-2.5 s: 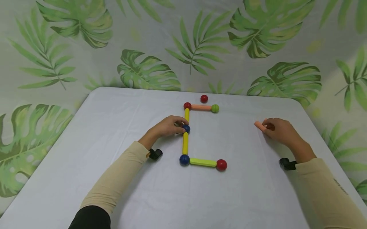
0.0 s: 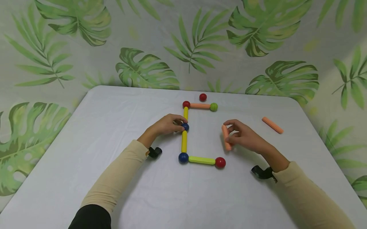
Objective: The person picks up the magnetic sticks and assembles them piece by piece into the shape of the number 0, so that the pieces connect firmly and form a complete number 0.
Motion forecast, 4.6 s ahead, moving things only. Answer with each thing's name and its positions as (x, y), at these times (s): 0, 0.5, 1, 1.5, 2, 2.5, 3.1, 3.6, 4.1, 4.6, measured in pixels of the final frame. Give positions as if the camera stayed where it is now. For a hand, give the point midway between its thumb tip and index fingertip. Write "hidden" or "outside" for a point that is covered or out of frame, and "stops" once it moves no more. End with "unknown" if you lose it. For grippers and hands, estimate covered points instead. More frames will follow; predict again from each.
orange magnetic stick: (227, 138) (224, 140) (221, 144) (221, 146) stops
right hand: (227, 132) (225, 133) (223, 138) (223, 139) (226, 135) (231, 117) (218, 100) (210, 96) (207, 98) (208, 98)

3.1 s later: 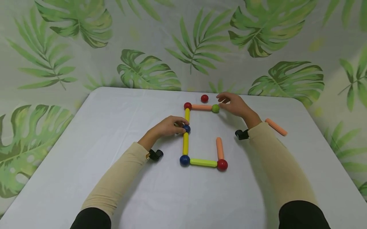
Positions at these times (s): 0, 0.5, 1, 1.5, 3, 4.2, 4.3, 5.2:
red magnetic ball: (205, 99) (205, 99) (206, 99) (209, 101) (220, 126) (219, 133) stops
right hand: (220, 102) (212, 98) (209, 99) (209, 100) (221, 127) (220, 133) (220, 132) (222, 147)

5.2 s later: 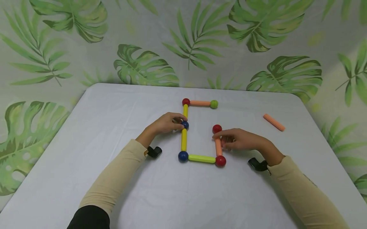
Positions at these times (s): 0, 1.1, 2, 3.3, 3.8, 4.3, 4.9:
orange magnetic stick: (274, 122) (274, 122) (274, 122) hidden (273, 122) (272, 121) (263, 117)
right hand: (220, 143) (223, 139) (220, 130) (258, 113) (274, 120) (273, 118) (262, 113)

